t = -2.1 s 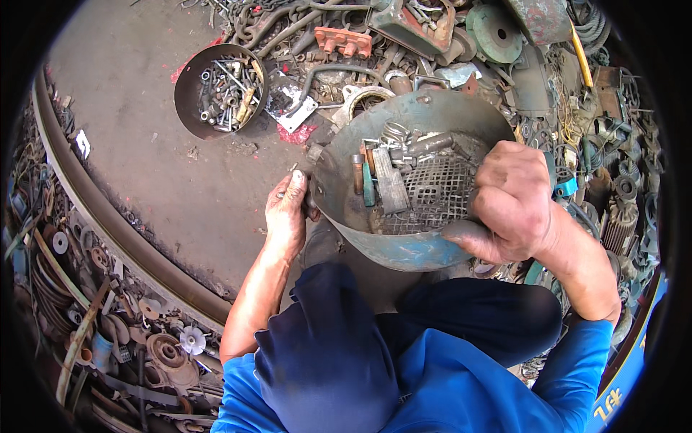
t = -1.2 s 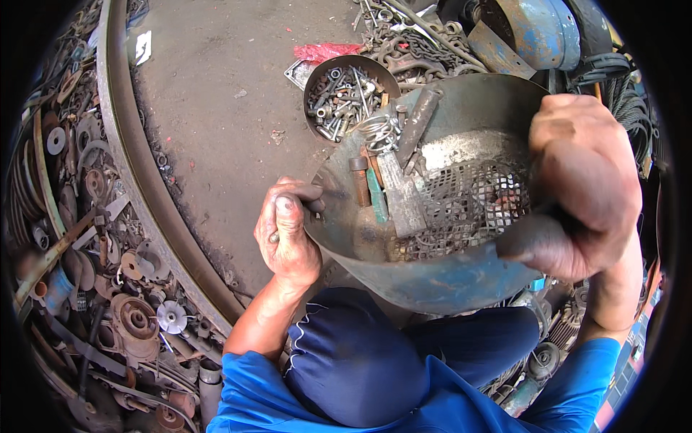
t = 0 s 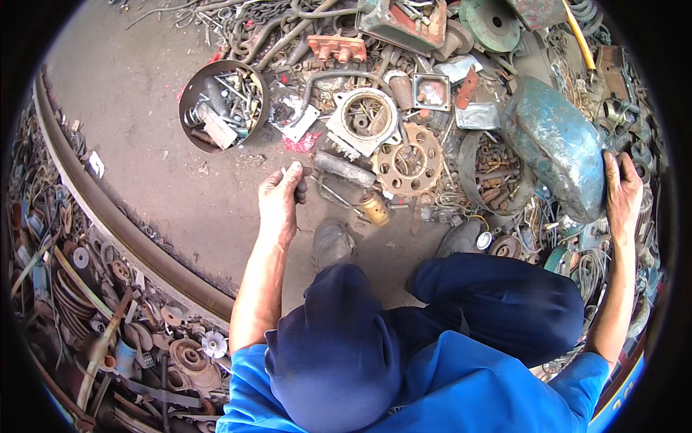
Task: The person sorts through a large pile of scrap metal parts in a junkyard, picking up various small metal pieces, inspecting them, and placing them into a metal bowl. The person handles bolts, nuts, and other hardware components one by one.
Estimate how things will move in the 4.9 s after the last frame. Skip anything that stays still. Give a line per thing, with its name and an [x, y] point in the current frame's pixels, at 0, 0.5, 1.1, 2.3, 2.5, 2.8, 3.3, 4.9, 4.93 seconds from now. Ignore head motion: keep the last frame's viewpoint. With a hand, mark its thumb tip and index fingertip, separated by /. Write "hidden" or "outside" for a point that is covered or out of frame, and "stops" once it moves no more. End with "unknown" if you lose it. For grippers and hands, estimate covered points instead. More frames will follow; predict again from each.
blue metal fan cover with mesh bottom: [554, 149] [545, 136] [588, 165] [547, 156] [543, 140] [554, 145] [543, 146] stops
square metal junction box with red interior: [402, 19] [402, 19] [402, 19] [401, 8] [387, 10] [386, 46] [466, 198] [428, 224] [428, 228]
left hand: [296, 165]/[306, 173] [279, 175]/[285, 172] [436, 122]/[419, 120] [392, 47]/[392, 41] [367, 39]/[369, 28] [375, 76]/[371, 71] [454, 250]/[463, 230] [427, 266]/[435, 260] [425, 270]/[431, 266]
right hand: [606, 155]/[613, 165] [526, 172]/[531, 159] [625, 185]/[620, 172] [536, 223]/[553, 219] [548, 209]/[559, 205] [546, 217]/[559, 202] [501, 197]/[485, 173] [505, 214]/[483, 201] [503, 215]/[477, 201]

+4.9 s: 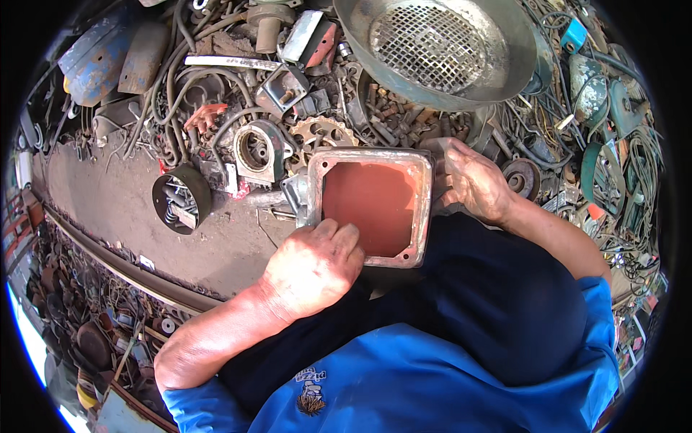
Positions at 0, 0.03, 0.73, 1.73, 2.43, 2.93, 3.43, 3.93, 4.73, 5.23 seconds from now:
blue metal fan cover with mesh bottom: [435, 45] [435, 45] [435, 45] [427, 40] [265, 119] [191, 171] [176, 284] [146, 390] hidden hidden
square metal junction box with red interior: [369, 207] [369, 212] [342, 203] [166, 205] stops
left hand: [343, 267]/[339, 262] [344, 270]/[340, 267] [301, 225]/[308, 211] [230, 201]/[239, 213] [228, 247]/[264, 213] [235, 234]/[243, 244] [216, 303]/[222, 306] outside [201, 431]/[201, 432] [270, 374]/[274, 374]
right hand: [444, 158]/[426, 150] [435, 165]/[415, 154] [389, 188]/[393, 150] [508, 90]/[493, 54] [345, 116]/[323, 66] [196, 143]/[188, 83] [223, 188]/[212, 165] outside unknown

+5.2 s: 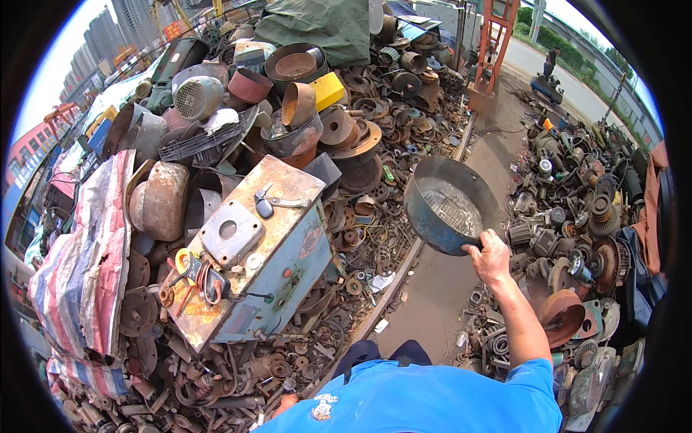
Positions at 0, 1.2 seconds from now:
blue metal fan cover with mesh bottom: [451, 206] [284, 57]
left hand: [297, 400]/[297, 402] [455, 370]/[451, 372]
right hand: [466, 251]/[480, 246] [293, 67]/[305, 52]

